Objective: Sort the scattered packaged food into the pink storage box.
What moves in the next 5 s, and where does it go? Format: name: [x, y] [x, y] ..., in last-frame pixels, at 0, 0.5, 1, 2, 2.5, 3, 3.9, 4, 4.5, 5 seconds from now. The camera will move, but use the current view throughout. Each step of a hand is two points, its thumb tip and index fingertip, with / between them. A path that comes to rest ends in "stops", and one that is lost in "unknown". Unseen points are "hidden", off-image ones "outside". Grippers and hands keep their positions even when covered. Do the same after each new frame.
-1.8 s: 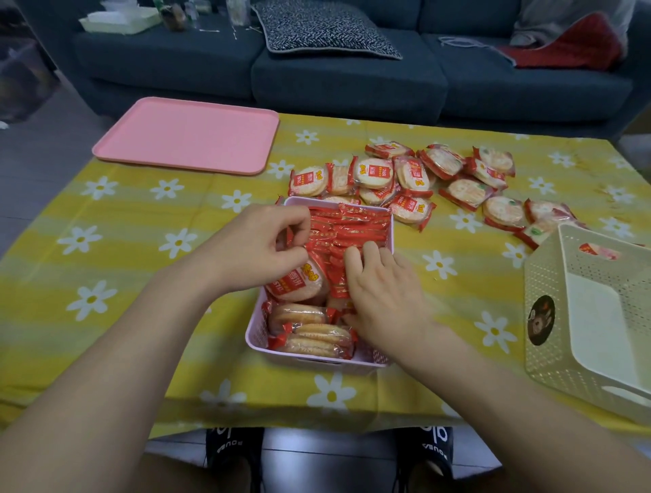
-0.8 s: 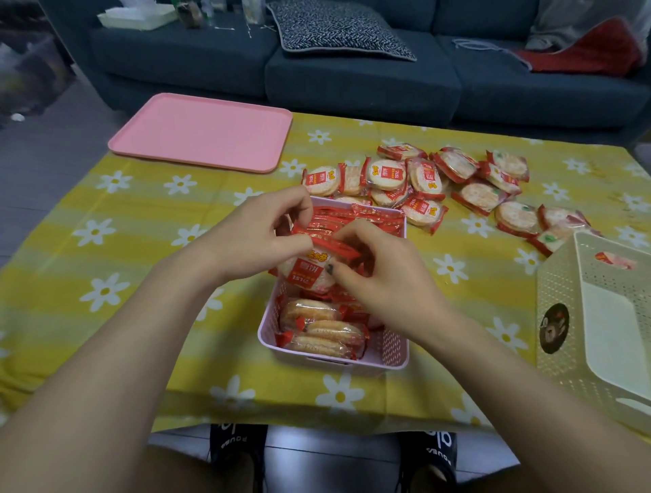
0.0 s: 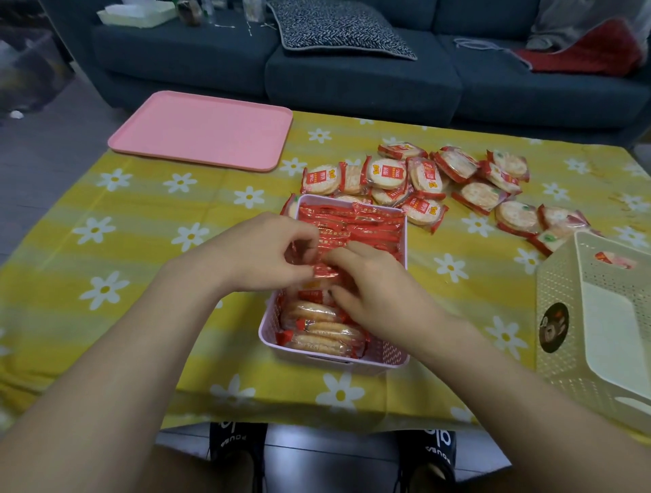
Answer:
red-wrapped rice cracker packet: [313, 284] [323, 292] stops
red-wrapped rice cracker packet: [309, 311] [309, 311] [309, 311] [309, 311] [309, 311] [320, 316] [333, 302] [334, 298] [353, 253] [357, 242]
left hand: [315, 271]/[306, 265] [316, 292]/[323, 283] [325, 302]/[319, 273] [323, 303]/[322, 273] [322, 302]/[316, 282] [320, 316]/[318, 300] [314, 297]/[326, 284] [317, 289]/[333, 281] [322, 238]/[352, 230] [336, 249]/[337, 219]
right hand: [331, 288]/[319, 260] [366, 299]/[364, 288] [366, 315]/[369, 277] [364, 334]/[346, 322] [370, 340]/[350, 330] [372, 318]/[340, 315] [359, 299]/[361, 297] [363, 299]/[362, 297] [364, 239]/[343, 253] [377, 244]/[373, 209]

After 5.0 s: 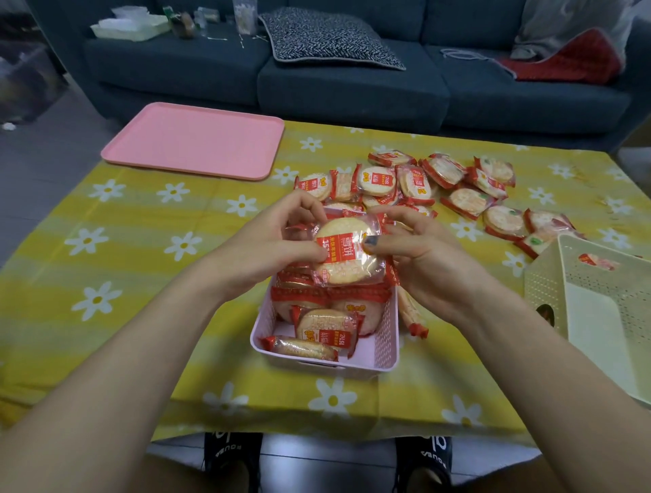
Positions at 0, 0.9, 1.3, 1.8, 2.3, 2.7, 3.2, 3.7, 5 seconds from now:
red-wrapped rice cracker packet: [344, 249] [317, 274] [287, 273] [274, 267] [280, 269] [308, 289] [311, 312] [311, 320] [310, 318]
red-wrapped rice cracker packet: [328, 329] [328, 329] [328, 329] [308, 328] [316, 333] [349, 324] [346, 322] [341, 330] [354, 326]
left hand: [325, 256]/[326, 227] [298, 283]/[307, 262] [285, 256]/[293, 241] [271, 248]/[289, 240] [274, 251]/[284, 243] [302, 288]/[298, 265] [300, 314]/[318, 289] [318, 323]/[318, 284] [310, 322]/[312, 261]
right hand: [365, 250]/[361, 217] [314, 294]/[305, 264] [336, 315]/[332, 284] [331, 313]/[315, 287] [323, 321]/[318, 301] [371, 307]/[337, 286] [371, 309]/[347, 288] [349, 316]/[345, 287] [365, 331]/[362, 303]

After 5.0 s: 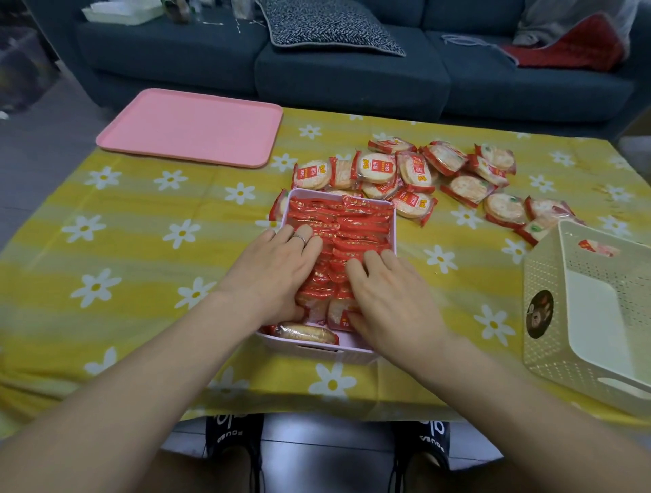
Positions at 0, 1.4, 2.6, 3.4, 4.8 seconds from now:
red-wrapped rice cracker packet: [303, 332] [303, 332] [310, 314] [301, 299] [301, 316]
left hand: [310, 307]/[312, 246] [309, 317]/[306, 224] [298, 315]/[292, 307] [298, 288]/[318, 272] [325, 327]/[315, 256]
right hand: [365, 317]/[362, 288] [348, 327]/[332, 331] [337, 307]/[327, 306] [320, 309]/[335, 302] [433, 261]/[416, 243]

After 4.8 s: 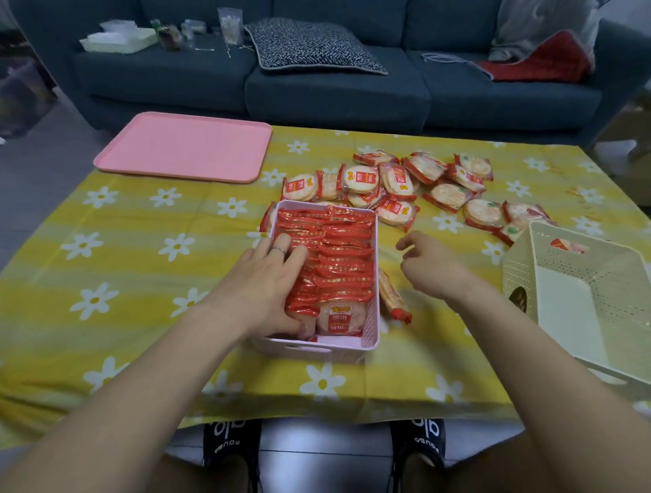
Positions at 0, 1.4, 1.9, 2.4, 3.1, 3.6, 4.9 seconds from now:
red-wrapped rice cracker packet: [393, 298] [339, 186] [327, 179] [304, 177] [306, 180] [313, 195] [292, 296]
red-wrapped rice cracker packet: [398, 181] [398, 181] [378, 172] [366, 142] [351, 184] [373, 177] [322, 230]
red-wrapped rice cracker packet: [360, 179] [360, 179] [360, 179] [360, 179] [346, 198] [368, 192] hidden
left hand: [313, 329]/[302, 263] [349, 181]/[339, 171] [332, 172]/[323, 165] [311, 170]/[304, 166] [309, 173]/[302, 169] [317, 190]/[310, 180] [285, 300]/[287, 268]
right hand: [412, 263]/[397, 247] [394, 190]/[405, 186] [372, 178]/[385, 179] [369, 145]/[370, 135] [342, 194]/[357, 172] [368, 174]/[399, 164] [319, 264]/[310, 240]

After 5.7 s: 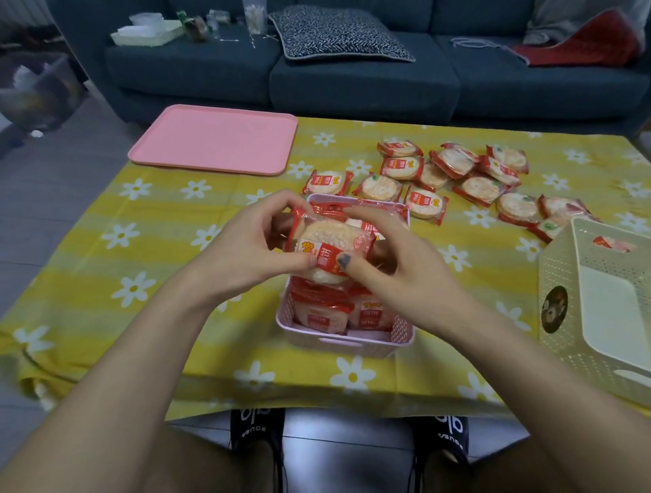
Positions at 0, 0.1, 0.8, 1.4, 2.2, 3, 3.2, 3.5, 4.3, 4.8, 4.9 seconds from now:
red-wrapped rice cracker packet: [330, 250] [323, 259] [321, 308] [315, 320] [325, 319] [323, 314] [323, 314] [324, 313] [323, 314] hidden hidden
red-wrapped rice cracker packet: [371, 215] [371, 215] [371, 215] [371, 215] [371, 215] [371, 215] [371, 215] [371, 215] [362, 231] [332, 302] [332, 310]
left hand: [315, 263]/[312, 227] [310, 267]/[311, 235] [309, 313]/[328, 293] [319, 316]/[292, 285] [328, 321]/[309, 281] [321, 317]/[308, 257] [324, 318]/[326, 232] [316, 324]/[325, 244] [315, 319]/[324, 248] [310, 323]/[328, 254] [309, 320]/[327, 253]
right hand: [342, 257]/[340, 214] [339, 269]/[334, 238] [329, 316]/[331, 290] [339, 317]/[344, 318] [343, 313]/[348, 301] [342, 306]/[347, 297] [340, 306]/[347, 297] [341, 308]/[348, 297] [359, 240]/[392, 196] [347, 300]/[335, 277] [338, 309]/[323, 295]

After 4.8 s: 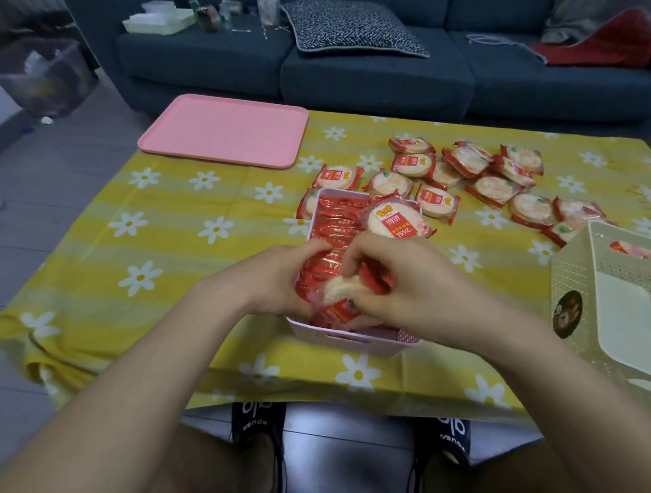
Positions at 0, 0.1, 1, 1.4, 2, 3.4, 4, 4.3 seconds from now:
red-wrapped rice cracker packet: [346, 298] [345, 306] [323, 308] [322, 311] [322, 312] [328, 315] [321, 318] [321, 318]
red-wrapped rice cracker packet: [395, 221] [395, 221] [395, 221] [395, 221] [395, 221] [395, 221] [392, 222] [413, 223]
red-wrapped rice cracker packet: [390, 261] [390, 261] [390, 261] [390, 261] [390, 261] [390, 261] [387, 254] [389, 247]
left hand: [318, 318]/[338, 249] [317, 316]/[336, 248] [307, 295]/[326, 235] [321, 297]/[327, 238] [305, 314]/[322, 235] [329, 316]/[321, 230] [370, 240]/[356, 221] [375, 241]/[363, 235]
right hand: [358, 296]/[347, 272] [349, 306]/[334, 291] [331, 313]/[320, 298] [341, 316]/[331, 306] [335, 317]/[356, 329] [340, 301]/[328, 314] [386, 223]/[404, 208] [411, 229]/[429, 209]

